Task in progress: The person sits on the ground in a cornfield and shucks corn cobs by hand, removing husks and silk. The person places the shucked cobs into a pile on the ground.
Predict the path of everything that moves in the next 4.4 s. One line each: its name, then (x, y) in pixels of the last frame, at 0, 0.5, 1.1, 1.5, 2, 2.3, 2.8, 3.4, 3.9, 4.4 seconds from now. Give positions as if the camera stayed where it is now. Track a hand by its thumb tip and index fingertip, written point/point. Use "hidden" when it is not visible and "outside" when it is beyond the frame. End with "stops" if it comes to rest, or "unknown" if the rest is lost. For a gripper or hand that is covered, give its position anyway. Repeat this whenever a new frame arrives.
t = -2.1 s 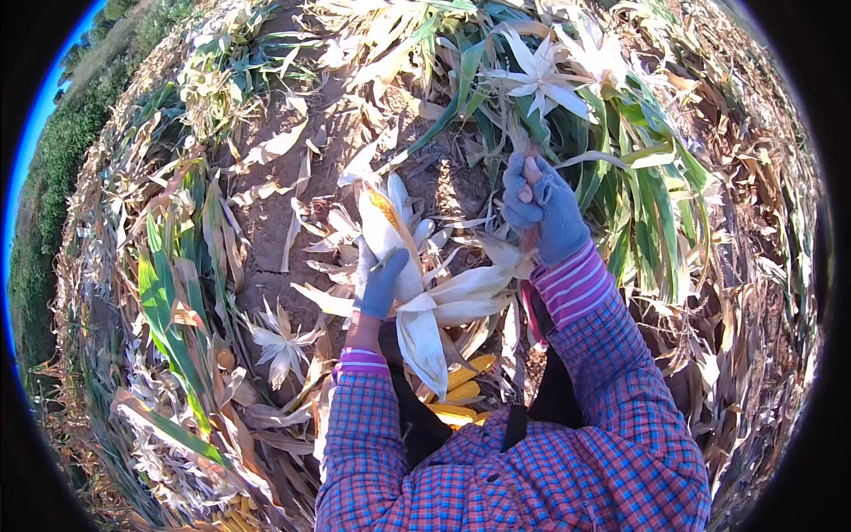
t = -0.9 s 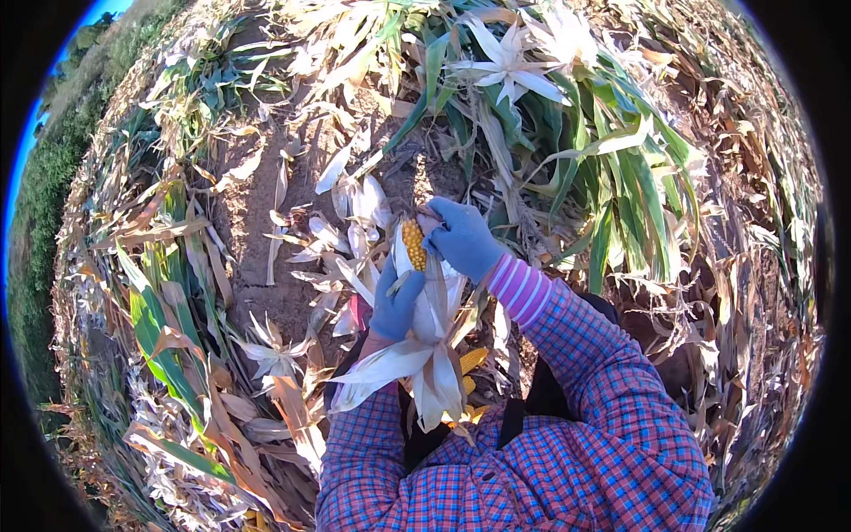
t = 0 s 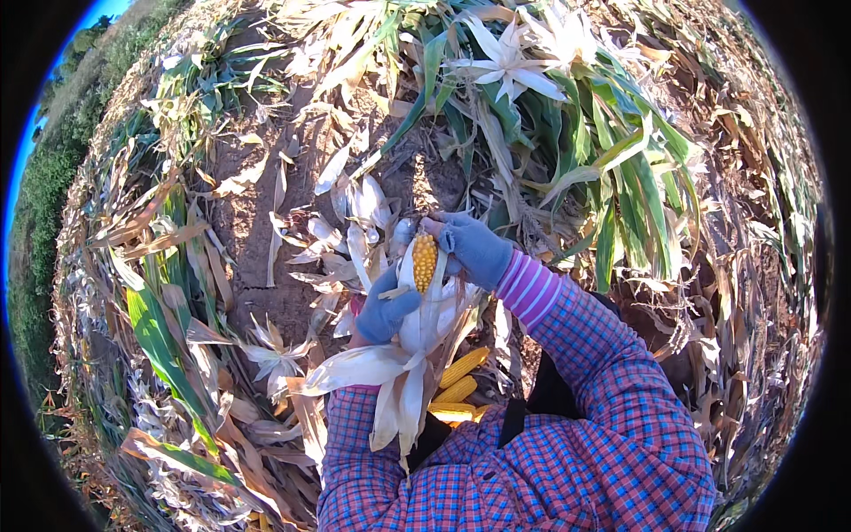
yellow corn cob: (424, 270) (426, 264) (458, 212) (417, 240) (396, 241) (399, 241) (380, 256) (372, 250) (329, 251) (331, 252)
bunch of pale corn husks: (399, 366) (404, 349) (419, 265) (398, 227) (410, 260) (415, 259) (439, 236) (467, 229) (388, 224) (394, 249)
reddish-brown corn silk: hidden hidden hidden (439, 202) (415, 203) (420, 210) (407, 223) (421, 222) (453, 214) (457, 207)
left hand: (416, 298)/(427, 255) (425, 290)/(416, 245) (255, 289)/(256, 278) (440, 258)/(415, 221) (415, 252)/(400, 227) (414, 250)/(399, 225) (379, 247)/(379, 237) (372, 239)/(375, 230) (323, 239)/(297, 236) (341, 245)/(293, 231)
right hand: (422, 214)/(414, 230) (433, 223)/(423, 211) (473, 161)/(470, 172) (436, 189)/(428, 194) (409, 207)/(399, 209) (413, 212)/(401, 210) (409, 233)/(394, 215) (420, 203)/(414, 224) (470, 179)/(455, 193) (498, 150)/(486, 167)

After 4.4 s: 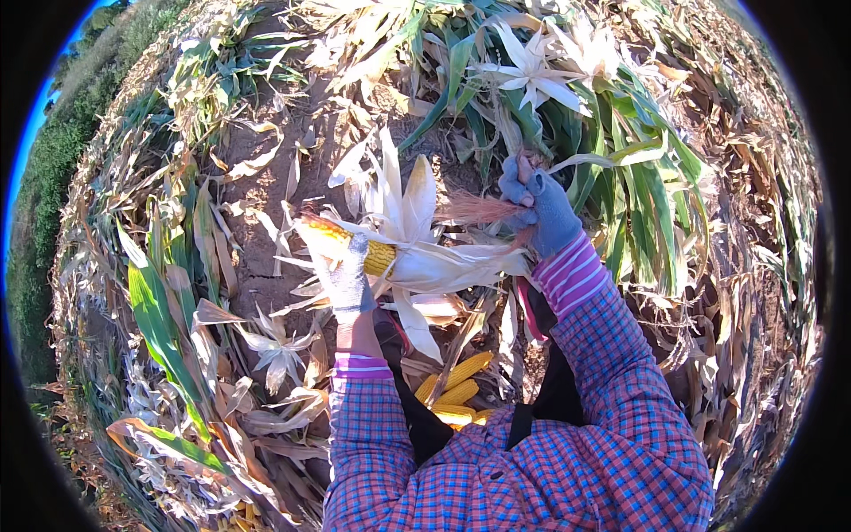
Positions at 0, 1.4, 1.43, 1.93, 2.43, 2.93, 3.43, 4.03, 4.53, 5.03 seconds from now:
yellow corn cob: (348, 245) (409, 245) (405, 248) (349, 254) (341, 253) (339, 255) (344, 257) (373, 252) (405, 249) (379, 227)
bunch of pale corn husks: (412, 246) (445, 296) (444, 296) (411, 250) (398, 257) (398, 257) (404, 269) (428, 265) (449, 268) (419, 246)
reddish-brown corn silk: (481, 209) (461, 212) (459, 212) (475, 203) (466, 237) (570, 237) (600, 354) (615, 349) hidden hidden
left hand: (360, 239)/(311, 221) (408, 245)/(404, 223) (408, 245)/(402, 225) (336, 245)/(319, 227) (330, 239)/(309, 228) (330, 238)/(303, 227) (345, 240)/(329, 236) (367, 239)/(369, 238) (412, 237)/(397, 222) (387, 215)/(372, 205)
right hand: (525, 157)/(513, 172) (444, 204)/(433, 206) (447, 200)/(436, 203) (459, 203)/(455, 193) (474, 246)/(466, 229) (587, 233)/(586, 224) (612, 333)/(615, 328) (656, 351)/(650, 355) (572, 254)/(565, 244) (460, 247)/(459, 245)

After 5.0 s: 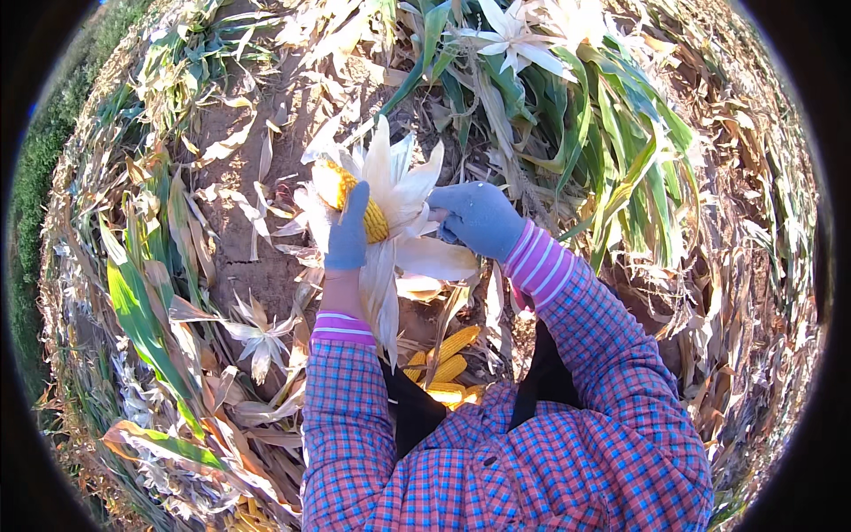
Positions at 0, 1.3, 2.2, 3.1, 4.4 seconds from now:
yellow corn cob: (352, 201) (355, 197) (349, 209) (345, 219) (381, 161)
bunch of pale corn husks: (396, 219) (404, 212) (408, 235) (391, 274) (436, 266)
left hand: (360, 187)/(345, 178) (355, 176)/(358, 174) (327, 183)/(346, 185) (321, 186)/(327, 181) (349, 189)/(361, 172)
right hand: (440, 218)/(439, 216) (382, 216)/(379, 180) (378, 265)/(381, 230) (360, 285)/(353, 243) (393, 225)/(404, 185)

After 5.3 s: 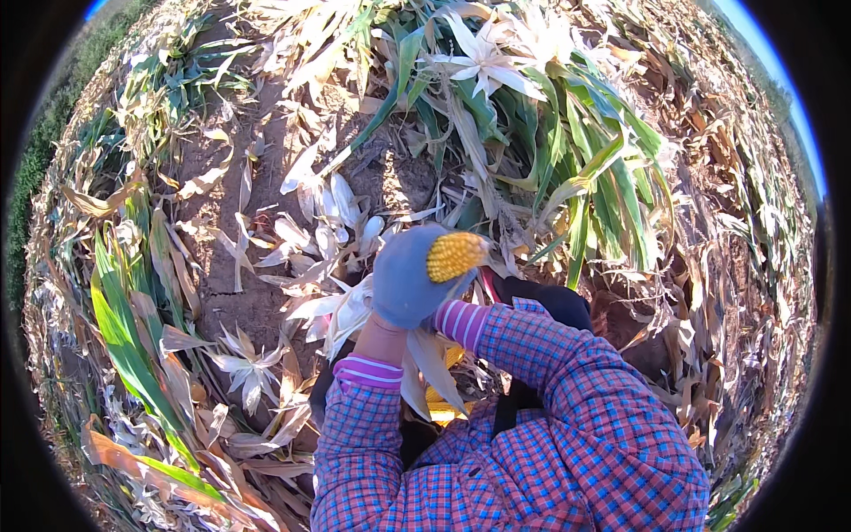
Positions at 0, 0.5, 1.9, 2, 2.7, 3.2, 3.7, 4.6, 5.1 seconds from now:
yellow corn cob: (439, 259) (301, 252) (340, 242) (340, 242) (257, 256) (316, 234) (330, 225) (361, 216) (451, 157)
bunch of pale corn husks: (392, 326) (401, 320) (419, 314) (420, 314) (464, 287) outside (362, 40) (319, 136) (319, 136)
left hand: (439, 247)/(415, 221) (244, 238)/(272, 222) (314, 214)/(339, 202) (312, 212)/(334, 198) (219, 247)/(243, 226) (265, 224)/(295, 202) (311, 211)/(324, 204) (358, 208)/(361, 200) (247, 229)/(262, 216)
right hand: (363, 308)/(361, 286) (376, 306)/(360, 282) (379, 303)/(392, 298) (376, 306)/(391, 304) (406, 300)/(416, 290) (434, 210)/(433, 179) (389, 263)/(374, 252) (419, 202)/(427, 174) (458, 179)/(451, 178)

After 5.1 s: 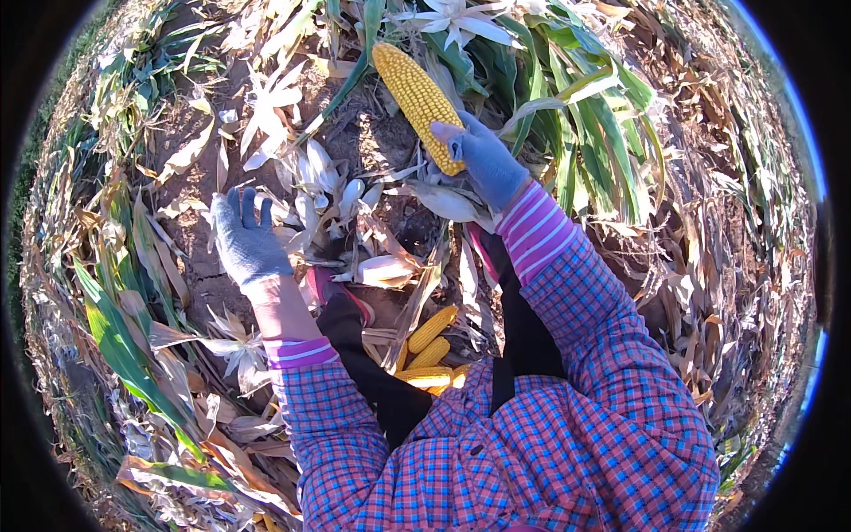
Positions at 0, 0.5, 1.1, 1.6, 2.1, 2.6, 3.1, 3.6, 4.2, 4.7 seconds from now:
yellow corn cob: (419, 108) (395, 230) (449, 307) (393, 360) stops
corn ear in pale husk: (386, 271) (386, 271) (386, 271) (386, 271) (382, 273) (387, 279) (360, 242) (353, 205) (375, 153) (398, 151)
left hand: (212, 209)/(227, 193) (395, 251)/(376, 210) (333, 216)/(320, 194) (265, 250)/(255, 231) (195, 290)/(201, 270) (215, 269)/(221, 248) (259, 237)/(261, 222) (370, 229)/(334, 176) (374, 166)/(372, 157) (390, 181)/(385, 165)
right hand: (429, 131)/(423, 131) (404, 244)/(388, 212) (452, 307)/(454, 291) (382, 343)/(380, 342) (408, 276)/(404, 260) (409, 287)/(412, 268) (385, 257)/(383, 252) (412, 195)/(380, 164) (410, 123)/(406, 112) (404, 119)/(401, 114)

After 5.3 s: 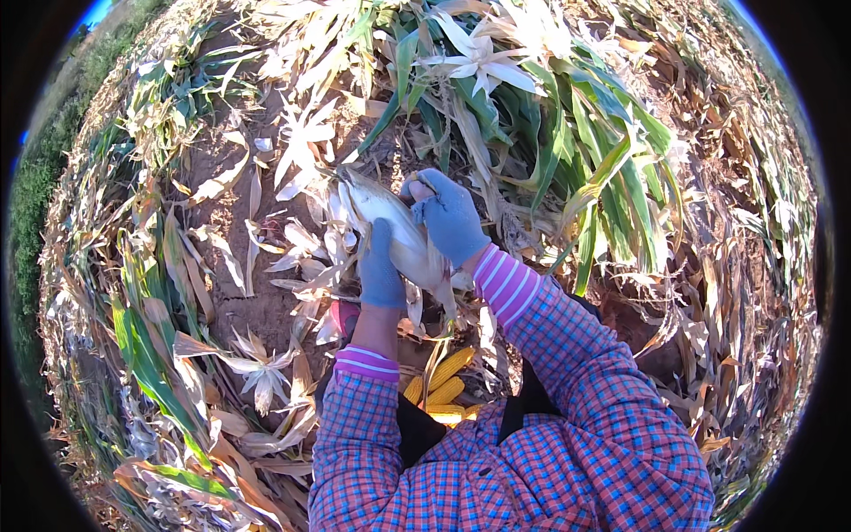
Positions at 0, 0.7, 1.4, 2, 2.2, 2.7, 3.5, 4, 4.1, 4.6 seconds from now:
corn ear in pale husk: (392, 229) (334, 236) (408, 242) (413, 249) (416, 247) (418, 223) (369, 252) (404, 246) (410, 243) (421, 229)
left hand: (373, 219)/(388, 208) (300, 219)/(332, 203) (373, 222)/(389, 209) (397, 233)/(413, 216) (401, 229)/(412, 214) (425, 235)/(408, 209) (340, 217)/(358, 214) (401, 228)/(395, 221) (405, 226)/(393, 219) (384, 244)/(380, 225)
right hand: (414, 183)/(408, 190) (414, 267)/(417, 258) (406, 198)/(395, 198) (416, 186)/(391, 205) (418, 183)/(397, 197) (440, 166)/(431, 185) (393, 326)/(409, 321) (417, 212)/(415, 201) (406, 223)/(406, 202) (411, 197)/(414, 191)

